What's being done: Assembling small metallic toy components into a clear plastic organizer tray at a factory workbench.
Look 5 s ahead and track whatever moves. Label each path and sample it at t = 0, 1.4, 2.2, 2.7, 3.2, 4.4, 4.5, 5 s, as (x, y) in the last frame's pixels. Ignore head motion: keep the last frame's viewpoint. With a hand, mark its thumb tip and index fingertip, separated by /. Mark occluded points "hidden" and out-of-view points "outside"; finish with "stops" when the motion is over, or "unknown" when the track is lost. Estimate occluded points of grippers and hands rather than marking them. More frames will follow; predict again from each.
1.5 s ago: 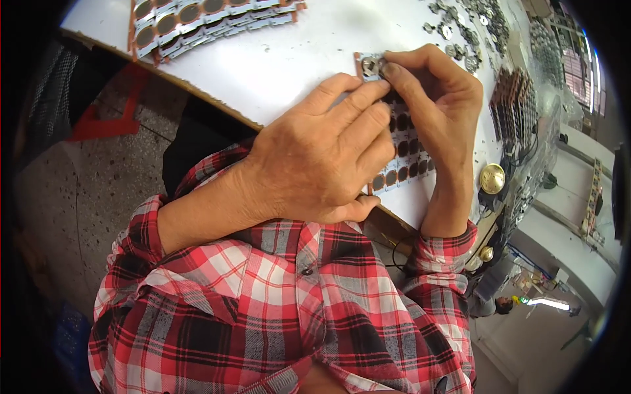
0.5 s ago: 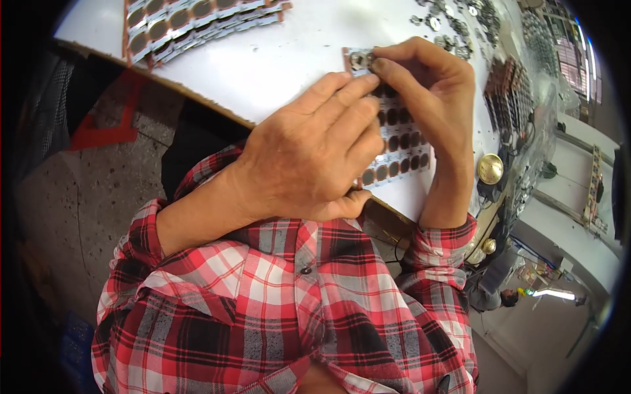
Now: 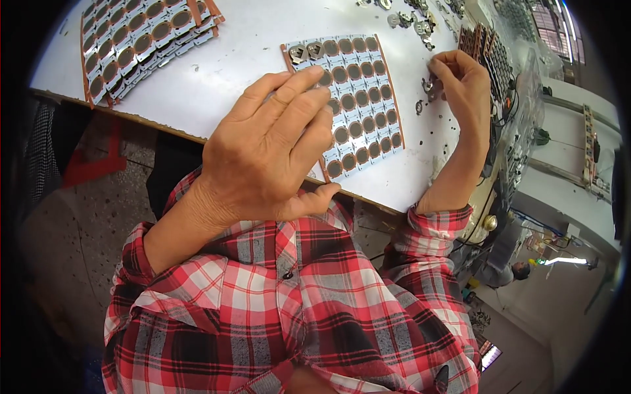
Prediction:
small round metal piece: (432, 67) (336, 52) (333, 49) (323, 47) stops
small round metal piece: hidden hidden hidden (422, 36) (399, 33) (348, 46) stops
left hand: (325, 176)/(327, 114) (331, 182)/(328, 118) (331, 186)/(331, 120) (334, 179)/(319, 117) (345, 181)/(321, 119) (333, 183)/(323, 119) stops
right hand: (433, 62)/(432, 61) (350, 49)/(346, 41) (348, 50)/(346, 42) (425, 45)/(422, 32) (405, 34)/(398, 30) (361, 43)/(353, 36) (361, 44)/(354, 40) (350, 48)/(350, 32)

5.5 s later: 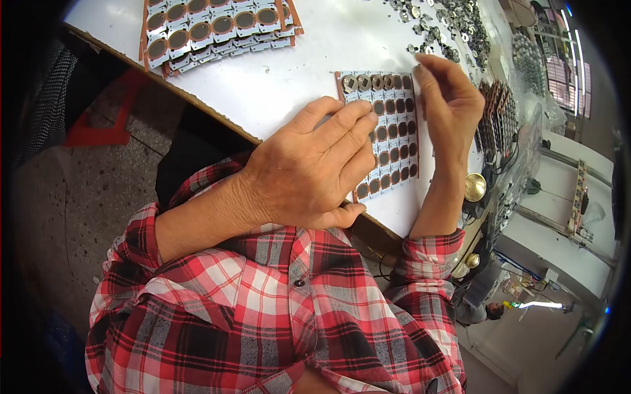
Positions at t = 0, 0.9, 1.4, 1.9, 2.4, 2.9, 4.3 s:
small round metal piece: (387, 82) (387, 82) (387, 82) (387, 82) (386, 80) (382, 79) (391, 63)
small round metal piece: (418, 61) (405, 79) (399, 81) (398, 81) hidden hidden (400, 63)
left hand: (353, 201)/(359, 145) (353, 202)/(358, 142) (359, 201)/(356, 144) (351, 199)/(358, 145) (348, 199)/(359, 144) (350, 194)/(361, 136) (345, 184)/(381, 111)
right hand: (415, 69)/(415, 57) (409, 82)/(409, 70) (408, 83)/(408, 69) (403, 88)/(399, 74) (389, 91)/(391, 73) (388, 86)/(392, 68) (424, 94)/(424, 85)

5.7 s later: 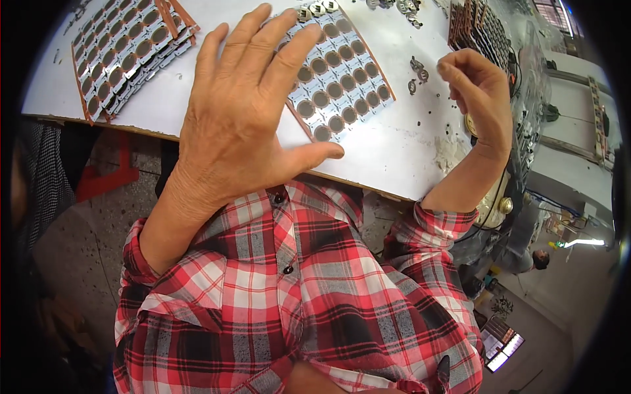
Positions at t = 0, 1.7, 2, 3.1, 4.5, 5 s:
small round metal piece: (441, 64) (293, 54) (272, 56) (279, 56) stops
small round metal piece: hidden hidden hidden hidden (309, 40) (295, 45)
left hand: (329, 166)/(340, 57) (265, 93)/(254, 42) unknown
right hand: (440, 63)/(440, 63) (322, 46)/(307, 33) (304, 45)/(288, 25) (301, 54)/(296, 18) (335, 29)/(322, 17) (323, 40)/(314, 24)

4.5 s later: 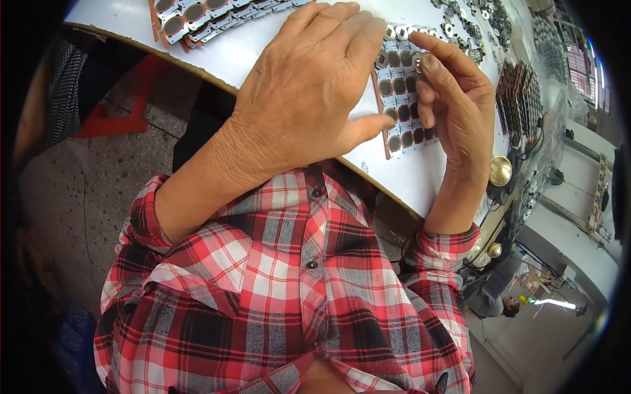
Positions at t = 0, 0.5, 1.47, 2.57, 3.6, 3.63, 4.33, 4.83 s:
small round metal piece: (419, 63) (405, 62) (393, 59) stops
small round metal piece: hidden hidden hidden (458, 81) (445, 70) (443, 69) (415, 62) (433, 61)
right hand: (428, 58)/(415, 41) (412, 63)/(407, 45) (403, 60)/(406, 54) (464, 79)/(464, 72) (453, 60)/(439, 56) (452, 59)/(437, 57) (425, 62)/(403, 58) (430, 61)/(420, 43)

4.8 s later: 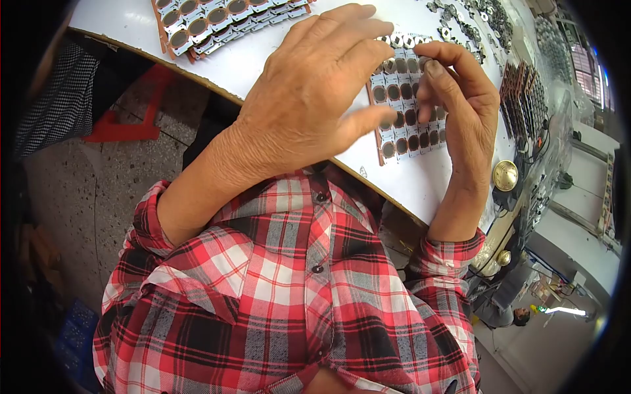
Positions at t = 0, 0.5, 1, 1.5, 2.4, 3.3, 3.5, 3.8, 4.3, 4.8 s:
pale blue sheet with dark round pads: (406, 97) (404, 98) (402, 102) (404, 100) (397, 97) (397, 97) (397, 97) (393, 101) (393, 97) (384, 70)
small round metal piece: (424, 63) (403, 67) stops
small round metal piece: hidden hidden hidden hidden hidden (434, 67) (421, 66) (413, 64) (416, 62) (407, 39)
left hand: (388, 103)/(407, 57) (367, 131)/(390, 79) (369, 149)/(387, 87) (368, 142)/(384, 86) (330, 78)/(343, 55) (349, 106)/(359, 81) (349, 118)/(362, 85) (358, 162)/(381, 111) (362, 172)/(381, 109) (352, 142)/(368, 87)
right hand: (426, 65)/(415, 48) (407, 67)/(408, 63) (401, 75)/(400, 68) (441, 87)/(444, 60) (450, 146)/(456, 128) (428, 78)/(427, 68) (415, 79)/(412, 72) (412, 79)/(411, 70) (407, 84)/(405, 76) (449, 65)/(451, 50)

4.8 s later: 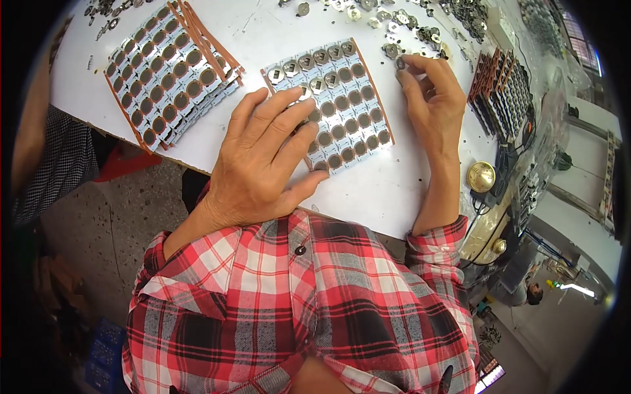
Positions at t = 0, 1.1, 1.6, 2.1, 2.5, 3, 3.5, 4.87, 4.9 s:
small round metal piece: (401, 63) (385, 72) (360, 84) stops
small round metal piece: hidden hidden hidden hidden hidden (393, 50) (399, 66) (405, 95) (407, 93)
left hand: (311, 174)/(313, 129) (315, 176)/(316, 134) (320, 192)/(315, 139) (320, 191)/(324, 133) (317, 186)/(327, 131) (315, 186)/(324, 135) stops
right hand: (407, 75)/(408, 59) (400, 76)/(397, 69) (371, 83)/(360, 77) (367, 81)/(361, 67) (368, 84)/(361, 74) (398, 60)/(401, 48) (404, 73)/(408, 60) (407, 84)/(409, 73) (409, 87)/(411, 79)

